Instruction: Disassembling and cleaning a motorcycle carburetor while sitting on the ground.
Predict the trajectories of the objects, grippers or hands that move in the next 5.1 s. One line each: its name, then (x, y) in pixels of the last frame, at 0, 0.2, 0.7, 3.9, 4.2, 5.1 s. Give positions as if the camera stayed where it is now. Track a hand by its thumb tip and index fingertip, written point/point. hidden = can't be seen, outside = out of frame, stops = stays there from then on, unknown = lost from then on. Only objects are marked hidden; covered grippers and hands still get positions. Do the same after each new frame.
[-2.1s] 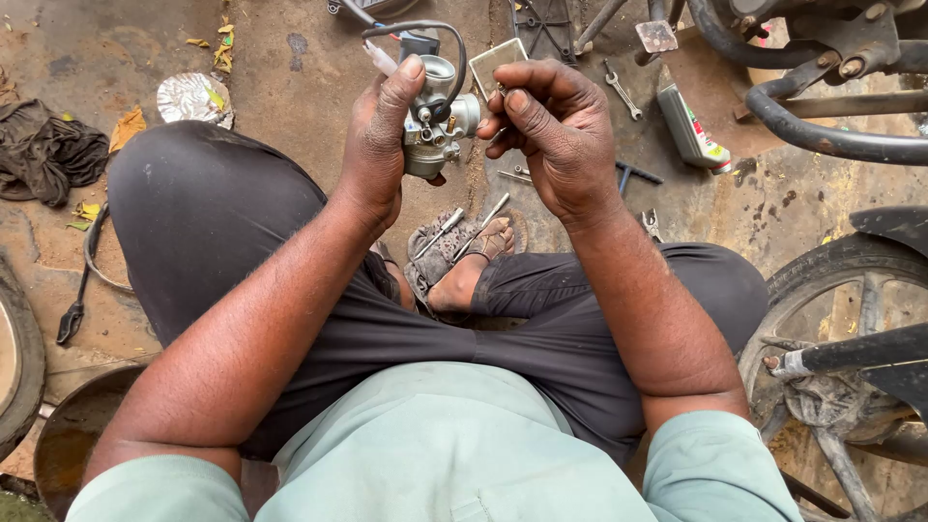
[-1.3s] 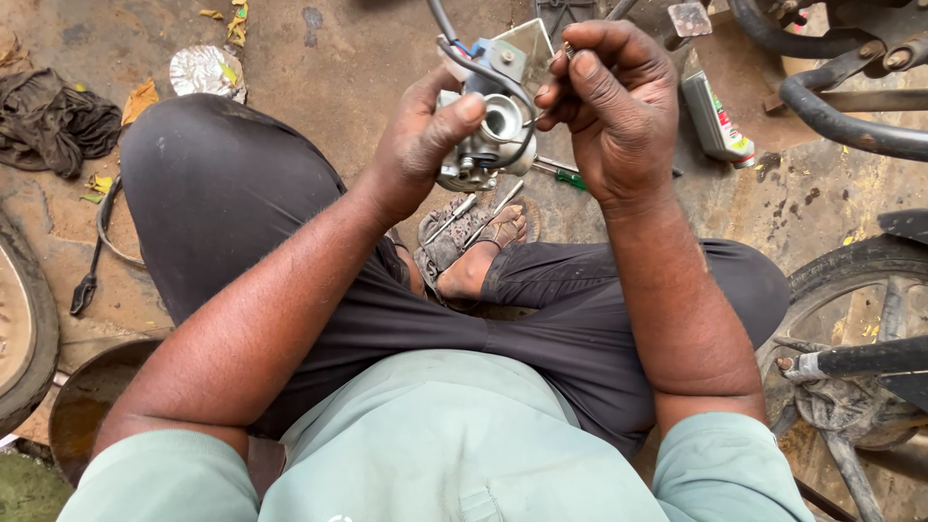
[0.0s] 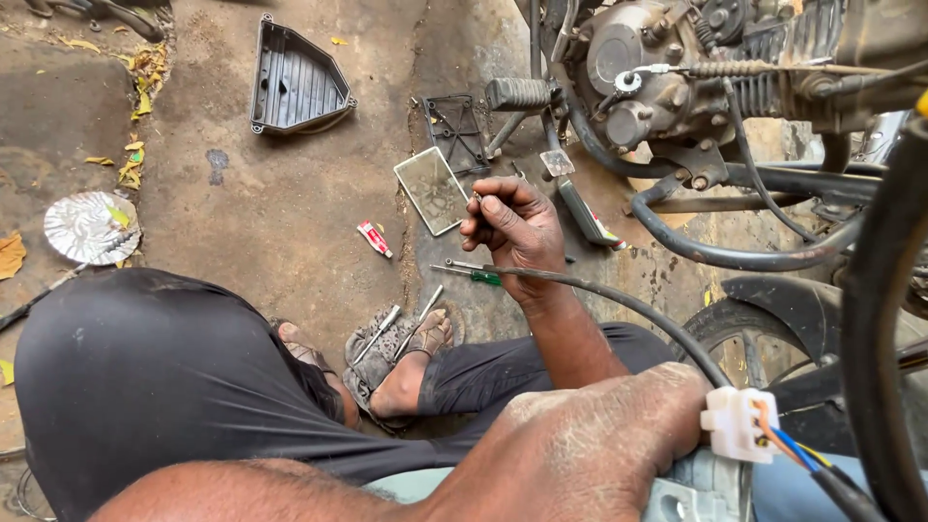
silver carburetor with hoses and wires: (699, 496) (688, 480) (569, 236) (657, 474) (514, 168) (461, 139)
small brass screw with spring: (477, 199) (478, 191) hidden (493, 184) (503, 185) (537, 188)
left hand: (712, 512)/(701, 396) (696, 503)/(688, 392) (548, 171)/(571, 177) (685, 505)/(677, 375) (484, 136)/(510, 121) (443, 90)/(450, 92)
right hand: (492, 201)/(482, 189) (494, 195)/(486, 183) (503, 191)/(491, 166) (506, 190)/(499, 177) (504, 194)/(501, 172) (552, 199)/(549, 182)

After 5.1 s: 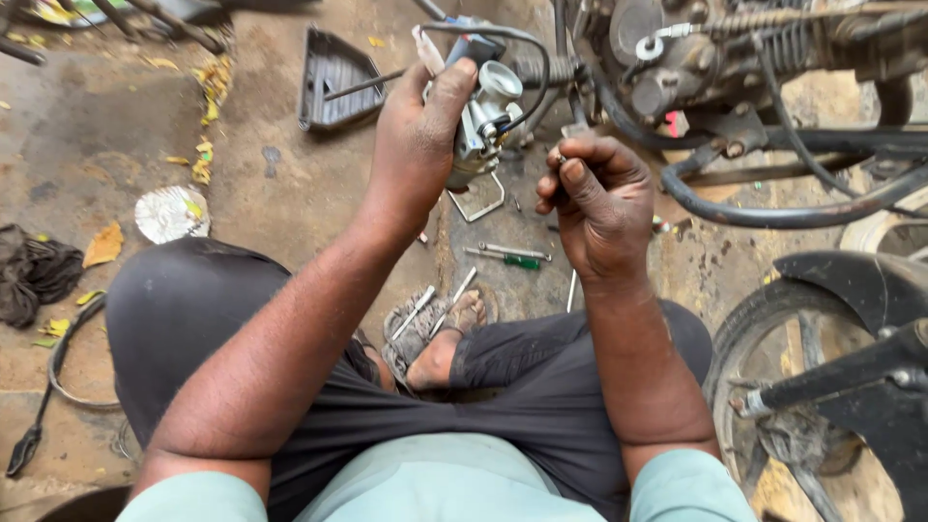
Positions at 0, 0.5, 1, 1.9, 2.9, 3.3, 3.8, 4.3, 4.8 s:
silver carburetor with hoses and wires: (483, 116) (497, 126) (487, 127) (515, 142) (518, 132) (516, 131) (466, 158) (428, 178) (399, 193)
small brass screw with spring: (560, 158) (537, 174) (537, 183) (522, 188) (524, 184) (519, 180) hidden hidden hidden
screwdriver with steel hex handle: (415, 310) (415, 310) (415, 310) (415, 310) (415, 310) (415, 310) (415, 310) (415, 310) (355, 280)
left hand: (462, 69)/(472, 73) (479, 83)/(483, 89) (466, 79)/(481, 87) (507, 107)/(504, 103) (508, 109)/(498, 106) (507, 105)/(496, 103) (432, 149)/(425, 150) (365, 205)/(375, 214) (372, 179)/(394, 194)
right hand: (574, 167)/(572, 151) (563, 183)/(552, 166) (544, 196)/(554, 176) (514, 195)/(536, 189) (523, 185)/(534, 180) (513, 184)/(531, 183) (474, 169)/(480, 162) (435, 293)/(429, 287) (431, 302)/(425, 297)

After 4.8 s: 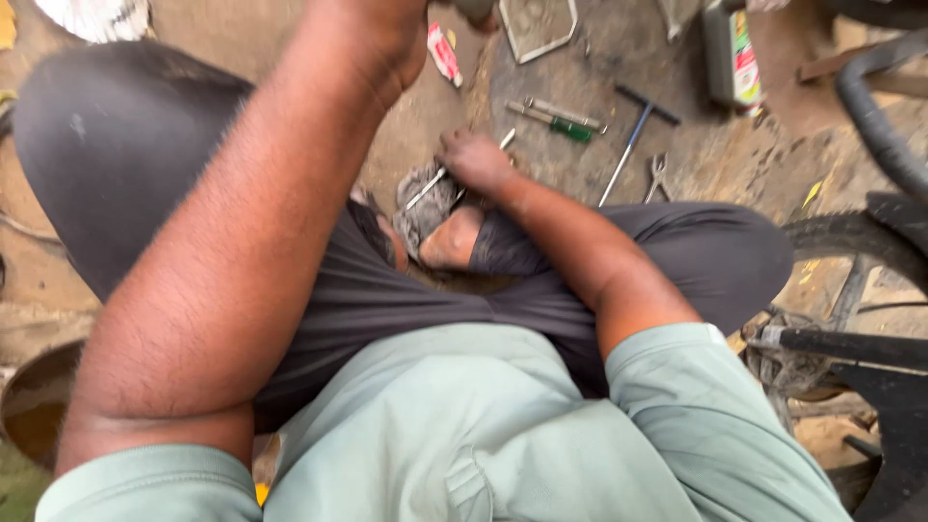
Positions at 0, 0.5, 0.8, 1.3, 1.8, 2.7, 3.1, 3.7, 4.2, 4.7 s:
silver carburetor with hoses and wires: (473, 9) outside outside outside (549, 5) (548, 14) (545, 17) (550, 15) (553, 21) (556, 14)
small brass screw with spring: hidden hidden hidden (541, 21) (541, 41) (544, 49) (544, 49) (550, 47) (551, 57) (555, 53)
screwdriver with steel hex handle: (432, 181) hidden (664, 106) (687, 76) (683, 89) (687, 93) (681, 93) (693, 93) stops
left hand: outside/(461, 7) outside outside outside outside outside outside outside outside outside
right hand: (452, 164)/(445, 156) (432, 177)/(422, 155) (666, 152)/(686, 92) (751, 180)/(840, 101) (742, 182)/(837, 96) (741, 199)/(843, 106) (733, 190)/(846, 99) (697, 169)/(854, 60) (710, 157)/(896, 67) (684, 159)/(855, 68)

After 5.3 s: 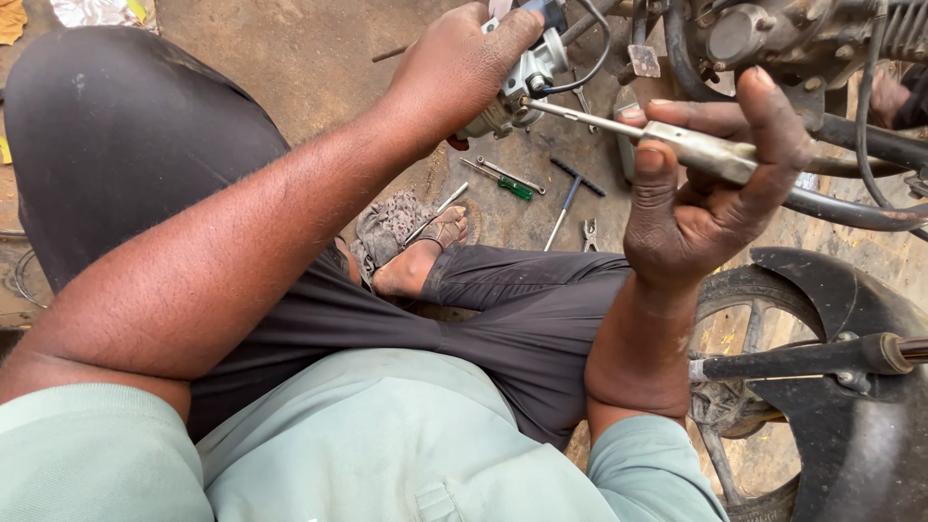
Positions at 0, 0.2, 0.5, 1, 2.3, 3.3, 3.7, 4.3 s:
silver carburetor with hoses and wires: (528, 75) (535, 76) (536, 71) (537, 71) (532, 75) (555, 71) (526, 74) (514, 24)
screwdriver with steel hex handle: (641, 135) (647, 144) (648, 155) (650, 150) (641, 146) (582, 190) (606, 149) (612, 138)
left hand: (527, 21)/(515, 24) (534, 17)/(518, 19) (538, 19)/(517, 24) (539, 18)/(516, 21) (535, 21)/(512, 20) (566, 18)/(534, 27) (538, 27)/(507, 47) outside
right hand: (642, 152)/(759, 95) (652, 163)/(755, 111) (654, 186)/(742, 133) (656, 190)/(775, 123) (655, 191)/(731, 122) (462, 155)/(511, 83) (626, 155)/(643, 137) (638, 168)/(670, 145)

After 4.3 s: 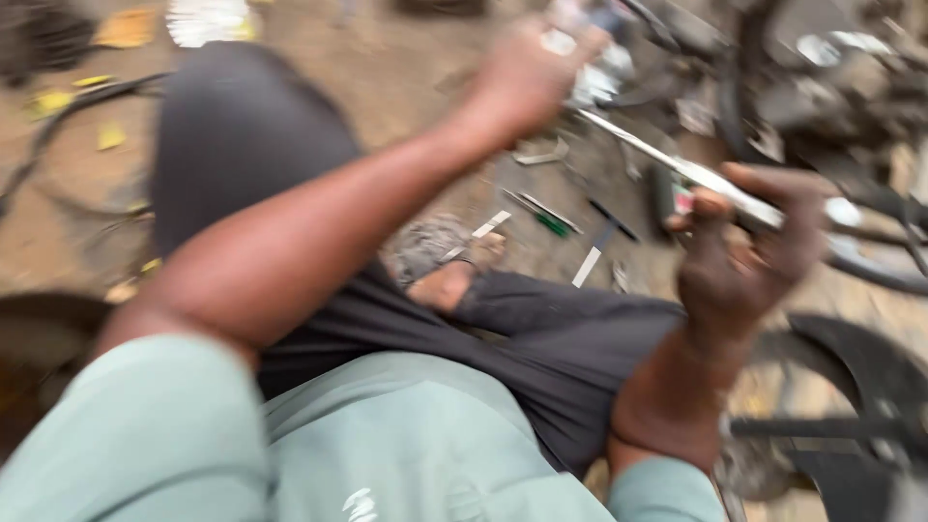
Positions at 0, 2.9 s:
screwdriver with steel hex handle: (679, 165) (599, 160)
right hand: (700, 192)/(730, 177) (608, 168)/(583, 159)

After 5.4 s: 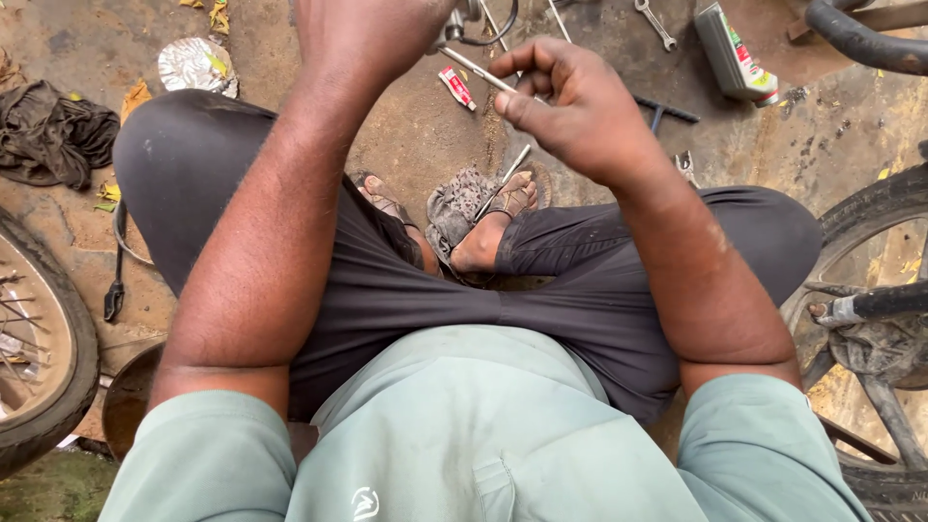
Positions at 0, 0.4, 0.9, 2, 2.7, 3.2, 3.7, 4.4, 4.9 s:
silver carburetor with hoses and wires: (459, 20) (459, 27) (458, 40) (555, 154) (538, 107) (537, 110) (541, 125) (540, 114) (546, 107)
screwdriver with steel hex handle: (505, 87) (484, 71) (586, 22) (584, 146) (662, 78) (591, 113) (607, 136) (640, 107) (614, 121)
right hand: (500, 95)/(501, 81) (487, 86)/(482, 68) (624, 36)/(618, 22) (802, 85)/(721, 120) (770, 76)/(800, 35) (734, 129)/(691, 105) (690, 139)/(674, 91) (682, 128)/(742, 67) (662, 152)/(698, 82)

